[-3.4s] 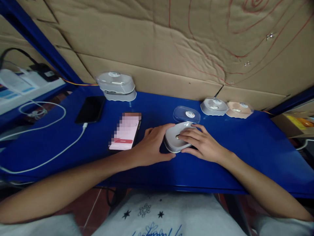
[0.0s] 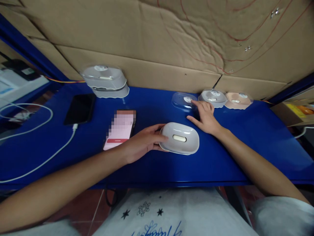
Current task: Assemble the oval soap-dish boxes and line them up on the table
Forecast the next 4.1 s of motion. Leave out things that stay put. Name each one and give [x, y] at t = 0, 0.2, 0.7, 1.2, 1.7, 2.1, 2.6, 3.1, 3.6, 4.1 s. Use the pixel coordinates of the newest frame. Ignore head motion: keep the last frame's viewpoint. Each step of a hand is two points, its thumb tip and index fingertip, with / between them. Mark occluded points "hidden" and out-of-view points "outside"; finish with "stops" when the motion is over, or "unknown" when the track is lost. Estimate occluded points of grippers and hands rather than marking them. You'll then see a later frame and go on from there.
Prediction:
grey slotted soap-dish shell: [180, 138] [180, 138] [175, 129] [175, 129] [176, 131] [173, 132] [172, 132] [170, 130] [177, 119] [180, 96]
cream soap-dish tray: [180, 139] [179, 139] [176, 128] [177, 129] [178, 131] [175, 131] [174, 130] [172, 129] [178, 118] hidden
clear oval lid with sticker: [184, 102] [190, 109] [181, 121] [178, 125] [177, 128] [174, 129] [173, 128] [170, 126] [178, 116] [181, 93]
left hand: [171, 137]/[173, 126] [171, 138]/[173, 126] [163, 120]/[169, 119] [164, 122]/[170, 118] [165, 121]/[170, 122] [164, 123]/[167, 123] [162, 115]/[169, 115] [163, 117]/[166, 116] [161, 118]/[162, 110] [166, 125]/[170, 122]
right hand: [187, 118]/[190, 102] [187, 119]/[190, 103] [189, 137]/[183, 113] [182, 144]/[178, 120] [180, 146]/[178, 118] [180, 150]/[176, 124] [184, 143]/[178, 122] [182, 145]/[176, 124] [184, 130]/[180, 113] [209, 103]/[211, 89]

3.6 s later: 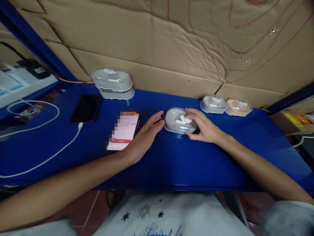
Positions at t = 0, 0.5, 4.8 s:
grey slotted soap-dish shell: [180, 123] [184, 102] [184, 102]
clear oval lid with sticker: [181, 119] [185, 98] [185, 98]
peach slotted soap-dish shell: [238, 109] [238, 109] [180, 140]
clear oval lid with sticker: [240, 106] [240, 106] [181, 137]
left hand: [164, 121]/[165, 113] [169, 127]/[172, 125] [175, 155]/[179, 129]
right hand: [186, 134]/[182, 116] [210, 109]/[212, 95] [217, 128]/[215, 123]

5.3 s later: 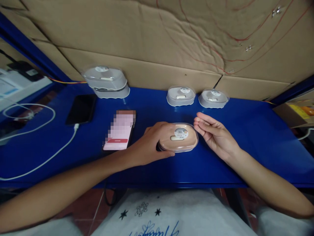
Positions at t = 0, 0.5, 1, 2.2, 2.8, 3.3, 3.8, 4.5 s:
clear oval lid with sticker: [182, 94] [182, 94] [182, 94] [184, 118] [190, 117] stops
peach slotted soap-dish shell: [178, 138] [178, 138] [177, 140] [177, 142] [178, 138] [180, 132] [183, 123] [192, 112]
cream soap-dish tray: [177, 138] [177, 138] [177, 140] [176, 142] [176, 137] [179, 160] [179, 152] [156, 121]
clear oval lid with sticker: [179, 135] [179, 135] [178, 137] [184, 118] [190, 117] stops
left hand: [174, 154]/[177, 128] [174, 154]/[176, 127] [174, 157]/[173, 121] [166, 156]/[175, 124] [172, 155]/[172, 119] [174, 155]/[172, 118] [170, 167]/[177, 138] [149, 113]/[149, 107]
right hand: [198, 123]/[198, 114] [199, 121]/[196, 116] [182, 160]/[174, 130] [193, 126]/[184, 117] [184, 154]/[174, 139] [187, 144]/[178, 133] [190, 139]/[180, 125] [195, 124]/[191, 112]

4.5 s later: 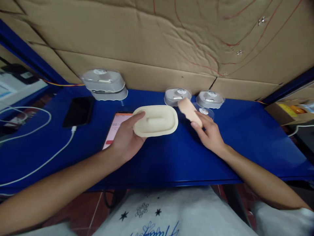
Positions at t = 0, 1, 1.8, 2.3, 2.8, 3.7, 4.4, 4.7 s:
grey slotted soap-dish shell: [177, 98] [177, 98] [177, 98] [177, 98] [177, 98] [177, 98] [169, 107] [172, 121]
clear oval lid with sticker: [204, 112] [193, 112] [169, 131] [169, 132] [180, 131] [176, 90] [169, 106] [174, 121]
peach slotted soap-dish shell: [189, 113] [164, 128] [168, 135] [168, 136] [180, 135] [224, 104] stops
cream soap-dish tray: [155, 121] [164, 128] [170, 134] [171, 136] [180, 135] hidden hidden hidden
clear oval lid with sticker: [204, 112] [193, 112] [169, 131] [169, 132] [180, 131] [225, 100] stops
left hand: [148, 114]/[148, 108] [155, 115]/[164, 117] [159, 117]/[178, 125] [158, 118]/[172, 124] [163, 122]/[169, 121] [170, 134]/[172, 138] [161, 131]/[162, 133] [164, 137]/[156, 121]
right hand: [192, 124]/[189, 113] [195, 120]/[192, 110] [183, 148]/[176, 135] [178, 156]/[177, 134] [188, 151]/[180, 133] [232, 106]/[227, 99] [175, 124]/[169, 111] [179, 140]/[177, 122]

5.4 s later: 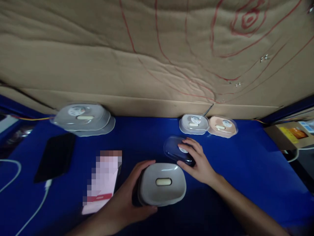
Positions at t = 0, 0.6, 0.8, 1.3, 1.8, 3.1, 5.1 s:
grey slotted soap-dish shell: [163, 184] [164, 174] [169, 164] [172, 173] [166, 176] [159, 179] [238, 130]
cream soap-dish tray: [163, 182] [161, 199] [156, 207] [148, 217] [146, 180] [160, 177] hidden
clear oval lid with sticker: [179, 150] [191, 145] [191, 145] [191, 145] [191, 145] [191, 145] [239, 126]
left hand: [156, 207]/[154, 163] [159, 198]/[149, 153] [152, 204]/[158, 177] [146, 187]/[150, 182] [144, 164]/[154, 161] [147, 164]/[154, 164] [195, 141]/[200, 128]
right hand: [179, 161]/[179, 146] [175, 188]/[169, 172] [176, 180]/[172, 163] [176, 189]/[175, 172] [175, 195]/[169, 176] [172, 200]/[168, 165] [242, 135]/[240, 123]

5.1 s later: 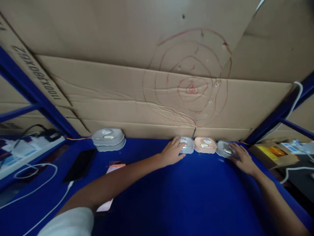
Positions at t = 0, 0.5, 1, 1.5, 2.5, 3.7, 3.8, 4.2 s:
grey slotted soap-dish shell: [225, 150] [190, 147] [185, 146] stops
clear oval lid with sticker: [226, 147] [191, 144] [186, 143] stops
grey slotted soap-dish shell: [186, 147] [162, 184] [155, 187] [152, 179] [165, 175] [152, 181] [152, 179] [155, 182]
cream soap-dish tray: hidden hidden [158, 186] [153, 179] [146, 211] [154, 182] [154, 180] [158, 183]
clear oval lid with sticker: [186, 143] [162, 180] [159, 173] [170, 159] [170, 159] [176, 159] [176, 159] [156, 176]
left hand: [184, 156]/[187, 146] [155, 200]/[159, 167] [156, 210]/[153, 163] [154, 195]/[149, 164] [143, 199]/[153, 193] [146, 172]/[152, 172] [145, 170]/[152, 170] [147, 171]/[158, 174]
right hand: [230, 155]/[226, 144] [193, 153]/[193, 140] [169, 183]/[166, 166] [161, 200]/[157, 184] [170, 195]/[166, 184] [177, 171]/[175, 157] [179, 168]/[176, 157] [171, 180]/[164, 171]

